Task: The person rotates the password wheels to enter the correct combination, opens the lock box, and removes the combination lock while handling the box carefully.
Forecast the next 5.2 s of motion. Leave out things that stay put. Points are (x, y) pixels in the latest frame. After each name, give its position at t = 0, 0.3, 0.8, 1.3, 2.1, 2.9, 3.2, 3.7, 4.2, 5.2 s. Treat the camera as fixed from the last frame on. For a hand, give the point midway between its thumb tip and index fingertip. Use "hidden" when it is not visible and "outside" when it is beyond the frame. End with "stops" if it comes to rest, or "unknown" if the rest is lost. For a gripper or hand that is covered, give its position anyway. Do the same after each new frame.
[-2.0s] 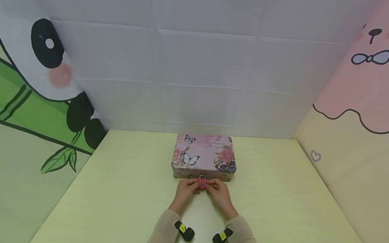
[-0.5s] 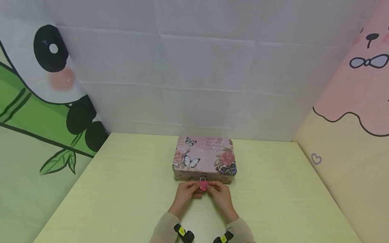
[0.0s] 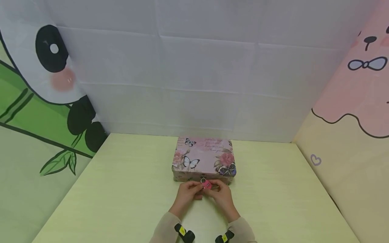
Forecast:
pink combination padlock: (206, 184) (207, 184) (208, 184) (207, 184) (206, 187) (204, 187) (203, 188) (203, 189) (202, 188) (210, 194)
right hand: (200, 185) (201, 185) (201, 184) (201, 185) (200, 188) (199, 188) (200, 184) (201, 182) (202, 182) (209, 188)

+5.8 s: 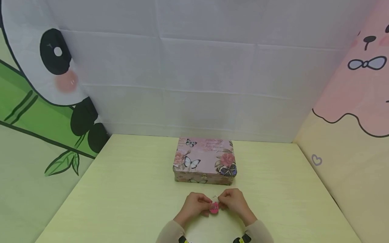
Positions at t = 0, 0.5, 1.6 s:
pink combination padlock: (215, 207) (210, 216) (208, 222)
left hand: (208, 204) (204, 213) (201, 219)
right hand: (213, 199) (208, 208) (206, 213)

